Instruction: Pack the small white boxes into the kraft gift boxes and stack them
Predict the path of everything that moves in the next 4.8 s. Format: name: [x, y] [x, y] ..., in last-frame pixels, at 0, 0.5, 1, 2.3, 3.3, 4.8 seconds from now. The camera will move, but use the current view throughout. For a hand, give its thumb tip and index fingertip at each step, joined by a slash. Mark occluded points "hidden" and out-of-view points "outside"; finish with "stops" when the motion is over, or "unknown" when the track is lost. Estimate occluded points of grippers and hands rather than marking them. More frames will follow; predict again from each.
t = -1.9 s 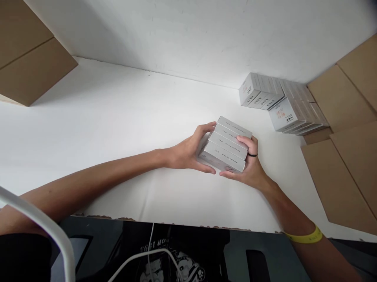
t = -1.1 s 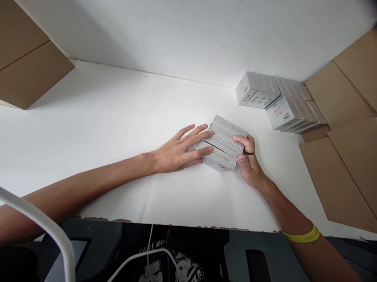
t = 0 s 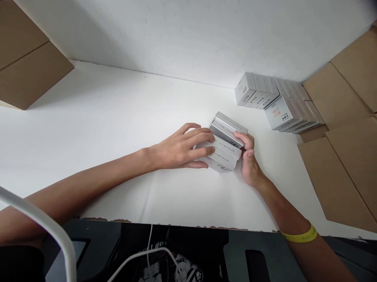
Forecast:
small white box: [231, 123] [229, 125] [228, 127] [228, 126] [223, 137] [219, 127]
small white box: [228, 132] [228, 135] [226, 144] [225, 135] [222, 146] [221, 136]
small white box: [224, 146] [223, 149] [222, 157] [222, 145] [221, 158] [222, 147]
small white box: [219, 159] [218, 160] [215, 168] [217, 158] [218, 171] [224, 162]
left hand: [209, 165]/[211, 153] [216, 167]/[225, 137] [209, 168]/[222, 148] [207, 176]/[215, 116] [208, 189]/[218, 125] [200, 185]/[202, 124]
right hand: [251, 152]/[235, 133] [247, 156]/[236, 131] [250, 155]/[239, 130] [217, 170]/[243, 131] [213, 182]/[237, 135] [227, 174]/[231, 113]

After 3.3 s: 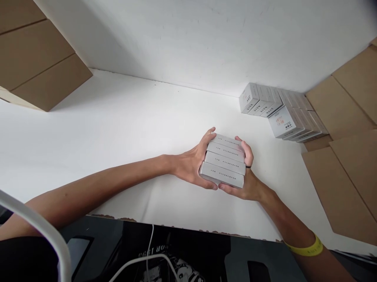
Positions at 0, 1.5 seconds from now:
small white box: [227, 143] [224, 133]
small white box: [226, 151] [226, 142]
small white box: [225, 162] [227, 152]
small white box: [222, 175] [228, 167]
left hand: [212, 193]/[224, 131] [204, 188]/[208, 129]
right hand: [217, 186]/[242, 141] [231, 179]/[236, 121]

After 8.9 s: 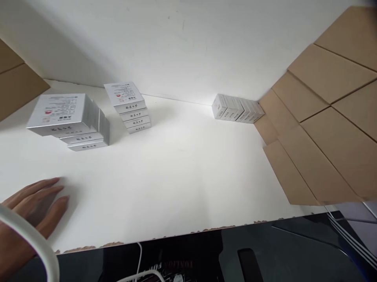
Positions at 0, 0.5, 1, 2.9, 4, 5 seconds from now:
small white box: [60, 114] [60, 114] [60, 114] [97, 120] [202, 179] [195, 180]
kraft gift box: hidden hidden [216, 177] [212, 157] stops

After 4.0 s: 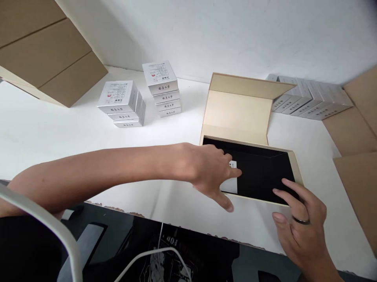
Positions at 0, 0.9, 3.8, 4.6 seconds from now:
small white box: [229, 177] [219, 175] hidden hidden
small white box: [124, 112] hidden [223, 176] hidden
small white box: [126, 118] [126, 118] [165, 117] [272, 181]
right hand: [273, 207]/[273, 192] [262, 205]/[271, 198] [259, 201]/[270, 199] [263, 210]/[321, 212]

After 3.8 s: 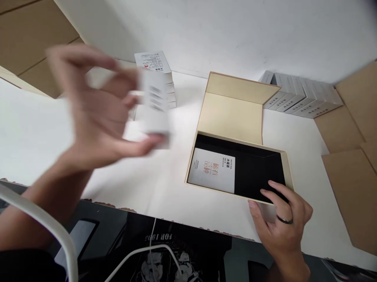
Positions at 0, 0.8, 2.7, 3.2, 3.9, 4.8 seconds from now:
small white box: [213, 170] hidden hidden [230, 180] [221, 176] [221, 178]
small white box: [153, 108] [264, 177] [263, 184] hidden hidden hidden
small white box: [116, 113] [116, 113] [230, 174] [267, 183] [248, 182] [249, 183]
kraft gift box: [239, 153] [241, 151] [247, 156] [236, 148] stops
left hand: [184, 169]/[159, 93] [247, 201]/[246, 174] [220, 194]/[213, 169] [228, 206]/[235, 165] [208, 199]/[226, 175] [215, 201]/[231, 168]
right hand: [250, 196]/[261, 194] [254, 205]/[307, 205] [262, 203]/[294, 197] [276, 213]/[305, 197] [245, 201]/[238, 184] [244, 201]/[235, 188]

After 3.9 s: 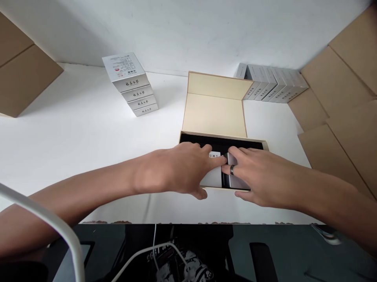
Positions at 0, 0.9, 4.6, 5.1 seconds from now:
left hand: [202, 195]/[216, 169] [208, 196]/[220, 162] unknown
right hand: [237, 190]/[229, 176] [236, 190]/[227, 180] [200, 185]/[199, 159] [203, 172]/[205, 151]

